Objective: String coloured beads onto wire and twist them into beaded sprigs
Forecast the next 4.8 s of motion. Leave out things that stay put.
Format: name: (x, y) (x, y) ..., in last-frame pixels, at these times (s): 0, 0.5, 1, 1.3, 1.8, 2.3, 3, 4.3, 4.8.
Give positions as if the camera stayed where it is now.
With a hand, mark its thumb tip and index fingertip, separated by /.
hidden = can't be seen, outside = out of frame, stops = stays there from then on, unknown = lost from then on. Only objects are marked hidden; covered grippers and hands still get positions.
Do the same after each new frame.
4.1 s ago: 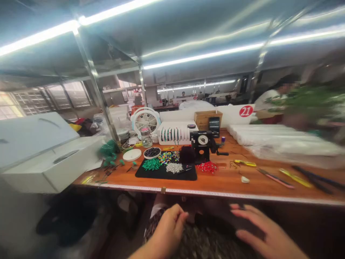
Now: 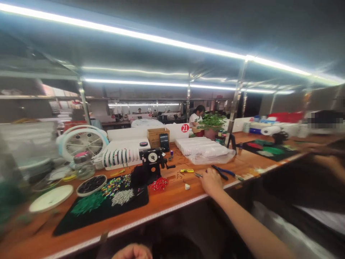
pink-handled metal snips: (201, 177) (156, 243) outside outside (191, 214) (213, 180) stops
right hand: (201, 177)/(201, 177) (160, 243)/outside outside (154, 249)/outside (195, 178)/(195, 183) (169, 227)/(167, 221) (187, 182)/(188, 184) outside outside

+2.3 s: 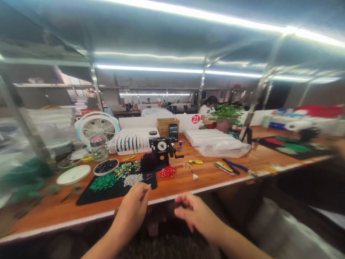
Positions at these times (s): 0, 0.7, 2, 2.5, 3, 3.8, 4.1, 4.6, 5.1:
left hand: (152, 189)/(153, 195) (161, 198)/(163, 204) (143, 167)/(141, 168) (146, 166)/(144, 166) (143, 164)/(143, 166) (159, 229)/(155, 230) (159, 225)/(155, 230) (158, 218)/(156, 226) (149, 211)/(150, 215)
right hand: (176, 209)/(174, 203) (195, 171)/(195, 172) (142, 244)/(146, 246) (137, 257)/(142, 256) (136, 253)/(142, 251) (146, 216)/(148, 224) (145, 209)/(147, 217) (146, 205)/(148, 213) (156, 200)/(158, 207)

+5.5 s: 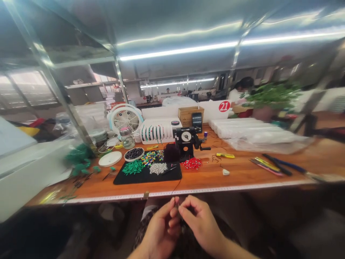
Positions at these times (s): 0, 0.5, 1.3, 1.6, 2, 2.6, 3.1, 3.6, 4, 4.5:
left hand: (175, 200)/(176, 203) (174, 199)/(177, 203) (174, 200)/(178, 203) (174, 200)/(178, 202) (176, 200)/(177, 204) (176, 199)/(177, 204) (176, 199)/(178, 205) (176, 199)/(178, 204) (176, 200)/(178, 205) (182, 203)/(177, 220)

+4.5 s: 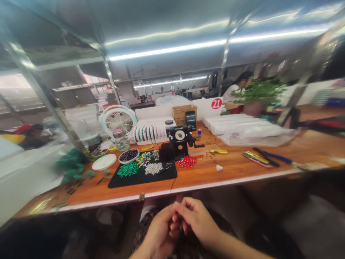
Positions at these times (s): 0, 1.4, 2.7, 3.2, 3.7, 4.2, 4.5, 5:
thin dark beading wire: (172, 194) (172, 197) (174, 203) (174, 203) (175, 203) (174, 202) (174, 203) (198, 188)
left hand: (177, 203)/(173, 220) (176, 203)/(173, 219) (180, 211)/(175, 229) (179, 211)/(176, 230) (178, 211)/(174, 232) (177, 211)/(173, 231) (178, 211)/(173, 231) (190, 207)/(188, 200)
right hand: (176, 204)/(180, 218) (175, 213)/(180, 223) (177, 218)/(185, 231) (175, 218)/(181, 229) (176, 220)/(181, 230) (176, 221)/(182, 229) (177, 217)/(182, 226) (191, 197)/(196, 208)

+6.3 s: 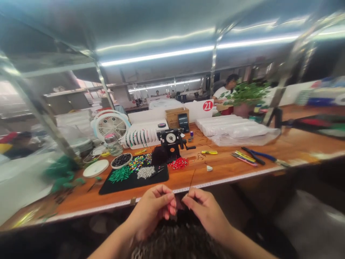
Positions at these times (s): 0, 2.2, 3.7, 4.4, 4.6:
thin dark beading wire: (189, 189) (177, 191) (171, 198) (172, 200) (170, 201)
left hand: (175, 193)/(171, 197) (154, 213)/(154, 202) (168, 205)/(171, 212) (170, 212)/(169, 219) (169, 211)/(169, 217)
right hand: (183, 197)/(189, 208) (171, 202)/(176, 211) (167, 199)/(168, 214) (167, 204)/(169, 217) (167, 203)/(169, 218)

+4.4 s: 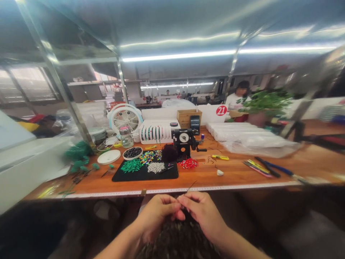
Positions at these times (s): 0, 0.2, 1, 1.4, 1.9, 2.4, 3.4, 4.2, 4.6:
thin dark beading wire: (184, 194) (183, 195) (172, 188) (181, 196) (188, 183) (185, 177) (185, 177) (181, 175) (179, 170)
left hand: (183, 204)/(181, 211) (181, 204)/(181, 209) (170, 193)/(170, 198) (175, 196)/(176, 200) (183, 184)/(184, 186) (183, 180)/(183, 181) (183, 180)/(183, 181) (179, 175)/(179, 179) (180, 174)/(183, 179)
right hand: (180, 197)/(181, 209) (180, 196)/(180, 210) (192, 192)/(192, 180) (195, 203)/(192, 211) (186, 213)/(186, 222) (186, 176)/(182, 180) (187, 176)/(183, 182) (187, 179)/(183, 182) (183, 169)/(179, 173)

